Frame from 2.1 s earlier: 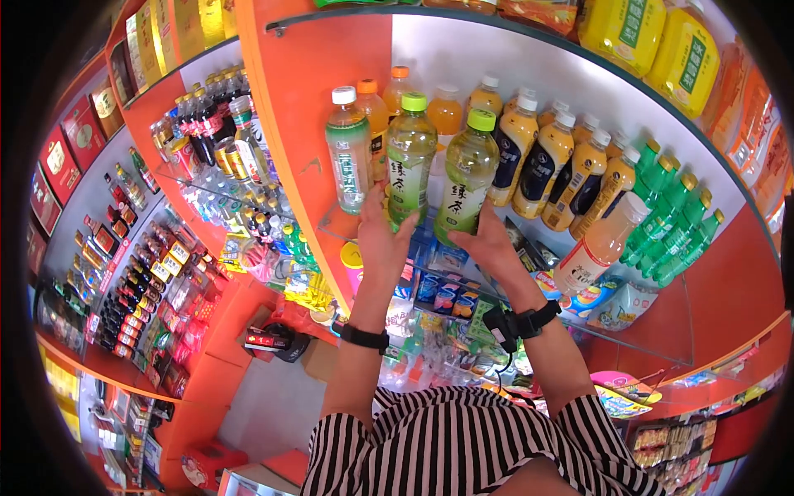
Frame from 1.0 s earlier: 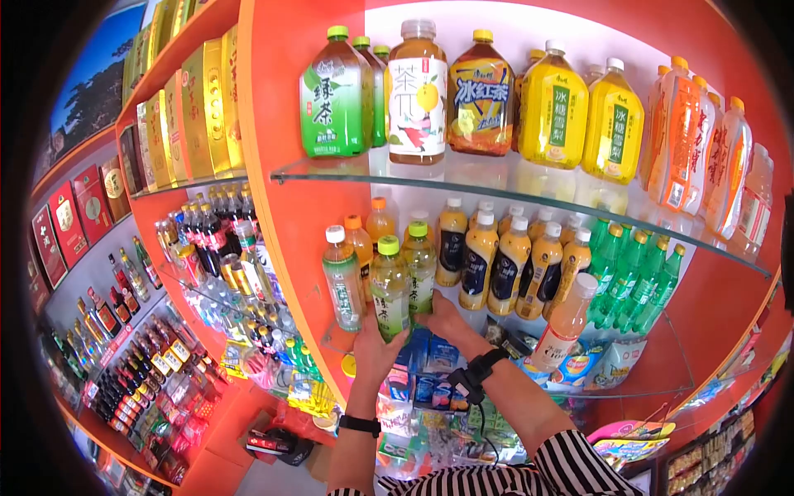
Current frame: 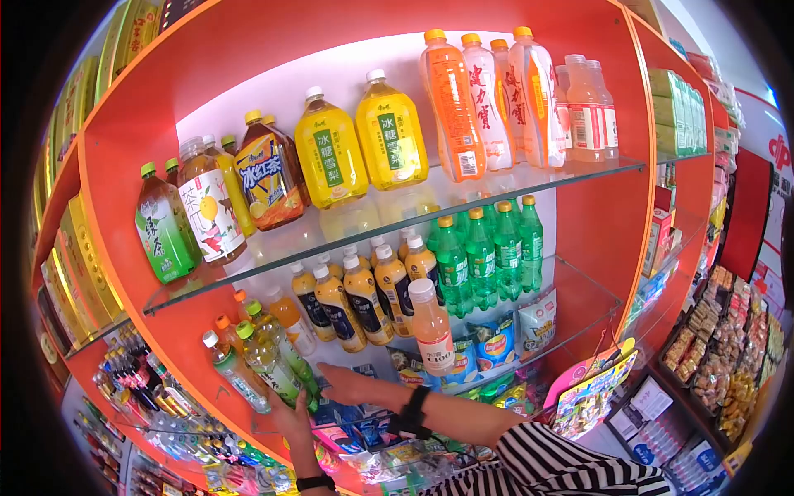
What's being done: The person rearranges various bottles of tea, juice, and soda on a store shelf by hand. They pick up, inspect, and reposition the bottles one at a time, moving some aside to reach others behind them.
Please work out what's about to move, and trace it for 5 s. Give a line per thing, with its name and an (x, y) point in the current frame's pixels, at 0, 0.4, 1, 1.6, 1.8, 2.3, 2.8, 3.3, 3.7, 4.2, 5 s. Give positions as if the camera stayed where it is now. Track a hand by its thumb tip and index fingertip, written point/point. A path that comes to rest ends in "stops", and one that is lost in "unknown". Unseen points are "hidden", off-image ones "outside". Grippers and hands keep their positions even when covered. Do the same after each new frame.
white and orange Jianlibao bottle: (452, 108) (452, 108) (452, 108) (452, 108) (452, 108) (452, 108) (451, 100) (485, 84) (573, 82) (610, 82) (500, 85)
left hand: (302, 395)/(272, 383) (301, 375)/(271, 357) (427, 326)/(423, 307) (488, 188)/(466, 163) (493, 166)/(471, 136) (477, 136)/(440, 123) (465, 142)/(445, 142) (498, 132)/(470, 111) (561, 150)/(514, 97) (590, 156)/(559, 94) (531, 160)/(471, 111)
right hand: (323, 396)/(318, 363) (376, 409)/(361, 376) (456, 372)/(440, 356) (490, 272)/(478, 258) (504, 233)/(495, 219) (500, 156)/(507, 123) (472, 148)/(478, 131) (487, 120)/(483, 113) (559, 119)/(541, 94) (591, 129)/(580, 98) (498, 104)/(501, 100)

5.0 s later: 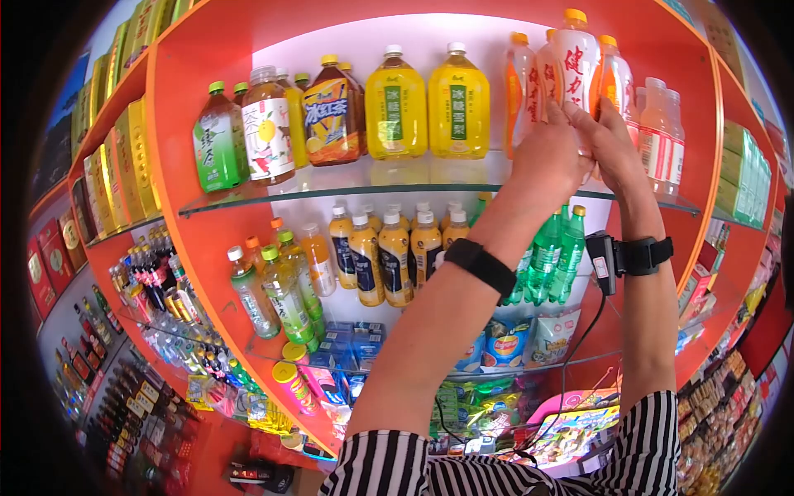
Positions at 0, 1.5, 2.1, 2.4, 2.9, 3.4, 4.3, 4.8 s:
white and orange Jianlibao bottle: (574, 84) (633, 200) (592, 278) (557, 279) (539, 278) (538, 244) (538, 279) (538, 279)
left hand: (588, 165)/(541, 102) (547, 164)/(533, 162) (588, 277)/(585, 232) (564, 291)/(545, 240) (548, 285)/(528, 244) (583, 275)/(587, 228) (430, 198)/(438, 170) (277, 145)/(244, 124)
right hand: (567, 101)/(573, 100) (653, 166)/(657, 141) (544, 326)/(572, 285) (531, 323)/(548, 288) (519, 309)/(535, 276) (521, 304)/(524, 286) (482, 302)/(488, 259) (406, 316)/(400, 271)

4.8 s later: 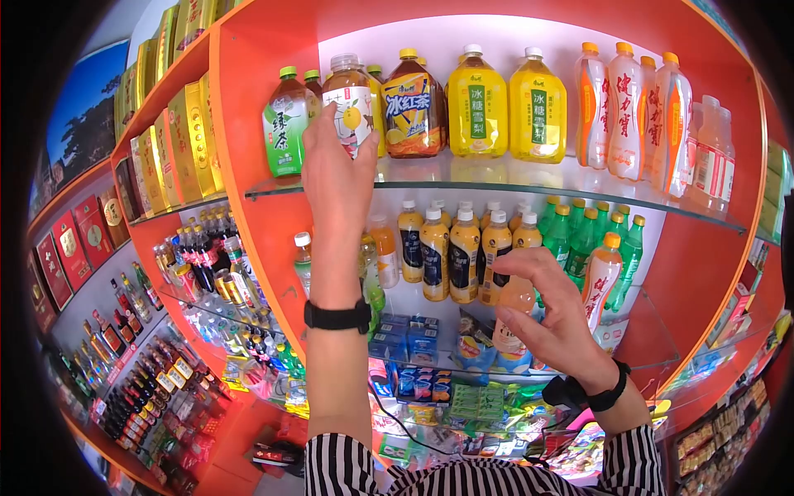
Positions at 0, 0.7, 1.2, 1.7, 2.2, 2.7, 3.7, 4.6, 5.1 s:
white and orange Jianlibao bottle: (591, 108) (591, 108) (591, 108) (591, 108) (591, 108) (591, 108) (591, 108) (596, 84) (577, 92)
left hand: (370, 133)/(334, 109) (359, 137)/(329, 127) (359, 138)/(336, 122) (448, 108)/(419, 59) (676, 178)/(668, 142) (643, 154)/(625, 125) (641, 159)/(614, 143) (647, 112)/(612, 116) (600, 132)/(596, 138)
right hand: (501, 312)/(502, 268) (475, 310)/(473, 273) (507, 289)/(512, 254) (593, 228)/(601, 201) (689, 199)/(703, 181) (667, 178)/(687, 166) (662, 163)/(680, 162) (666, 167)/(682, 166) (667, 169)/(681, 168)

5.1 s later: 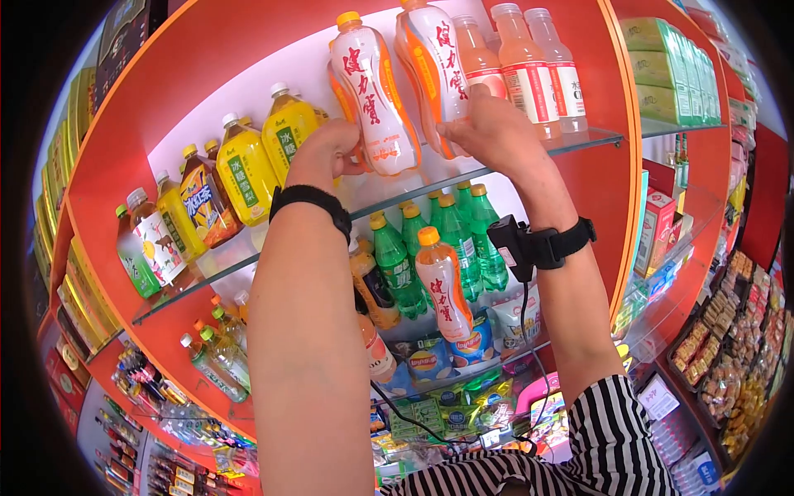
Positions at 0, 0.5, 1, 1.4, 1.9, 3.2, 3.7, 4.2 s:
white and orange Jianlibao bottle: (444, 285) (444, 285) (444, 285) (444, 285) (444, 285) (444, 285) (450, 283) (471, 289)
white and orange Jianlibao bottle: (341, 97) (371, 95) (401, 94) hidden hidden (356, 107) stops
left hand: (367, 129)/(373, 135) (383, 130)/(387, 132) (387, 135)/(391, 135) (376, 111)/(378, 118) (415, 123)/(405, 118) (334, 338)/(331, 308) (395, 346)/(397, 315) (447, 364)/(410, 280)
right hand: (444, 128)/(475, 113) (445, 127)/(475, 112) (445, 127)/(474, 111) (448, 129)/(474, 113) (449, 126)/(478, 111) (443, 311)/(467, 274) (437, 320)/(456, 295) (437, 365)/(447, 309)

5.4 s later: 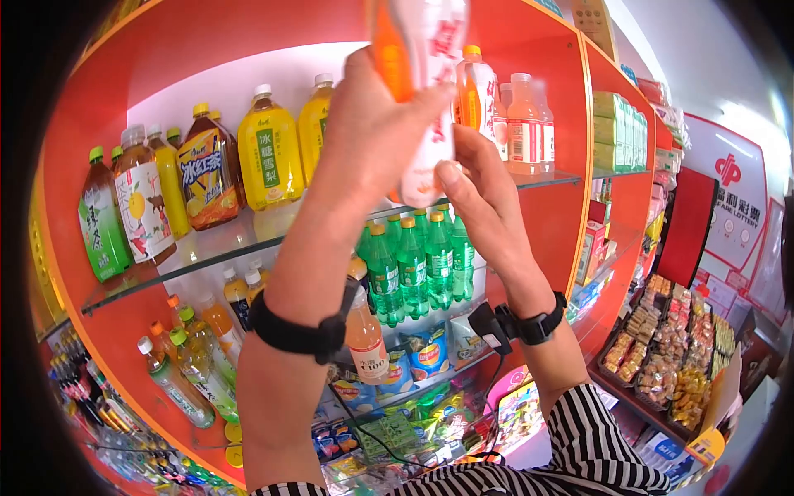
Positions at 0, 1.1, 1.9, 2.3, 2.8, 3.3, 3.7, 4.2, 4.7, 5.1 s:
white and orange Jianlibao bottle: (419, 81) (383, 104) (384, 103) (385, 103) (421, 109) (427, 114) stops
white and orange Jianlibao bottle: hidden (430, 104) (414, 108) (412, 107) hidden hidden hidden hidden hidden hidden
white and orange Jianlibao bottle: (479, 102) (479, 102) (479, 102) (479, 102) (479, 102) (479, 102) (473, 113) (462, 113) (453, 113) (445, 113)
left hand: (445, 94)/(424, 69) (412, 103)/(386, 91) (414, 103)/(390, 91) (417, 103)/(390, 92) (446, 106)/(433, 97) (456, 105)/(444, 99) (463, 138)/(443, 129) (455, 140)/(439, 133) (457, 140)/(445, 133) (457, 142)/(439, 140)
right hand: (445, 168)/(454, 133) (428, 171)/(427, 166) (413, 168)/(410, 164) (414, 168)/(409, 165) (509, 140)/(497, 120) (499, 160)/(509, 149) (485, 163)/(501, 152) (477, 162)/(490, 148) (477, 160)/(489, 147) (482, 157)/(491, 153)

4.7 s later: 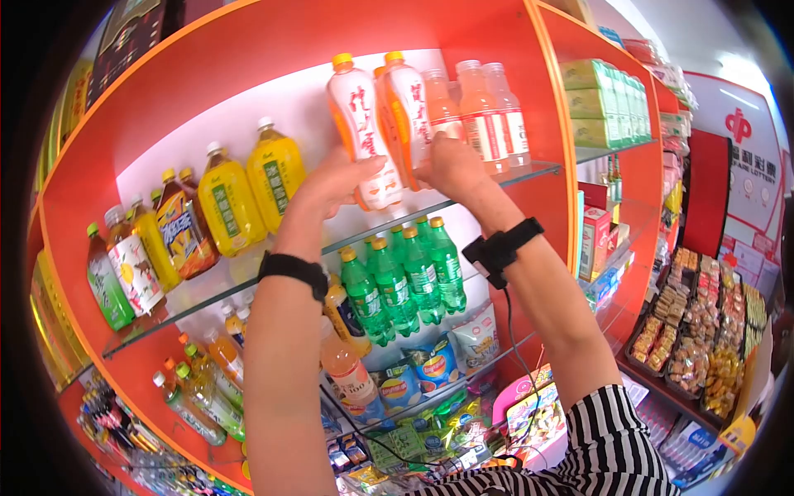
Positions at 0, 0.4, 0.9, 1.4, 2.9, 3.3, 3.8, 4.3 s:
left hand: (387, 158)/(383, 150) (387, 160)/(378, 159) (292, 209)/(270, 169) (316, 359)/(293, 335) (368, 301)/(365, 274) (371, 307)/(372, 278) (388, 281)/(395, 257) (357, 304)/(365, 289)
right hand: (425, 171)/(439, 153) (429, 167)/(442, 158) (499, 184)/(496, 180) (372, 368)/(363, 343) (442, 170)/(440, 171) (443, 171)/(441, 168) (493, 119)/(501, 117) (462, 157)/(455, 159)

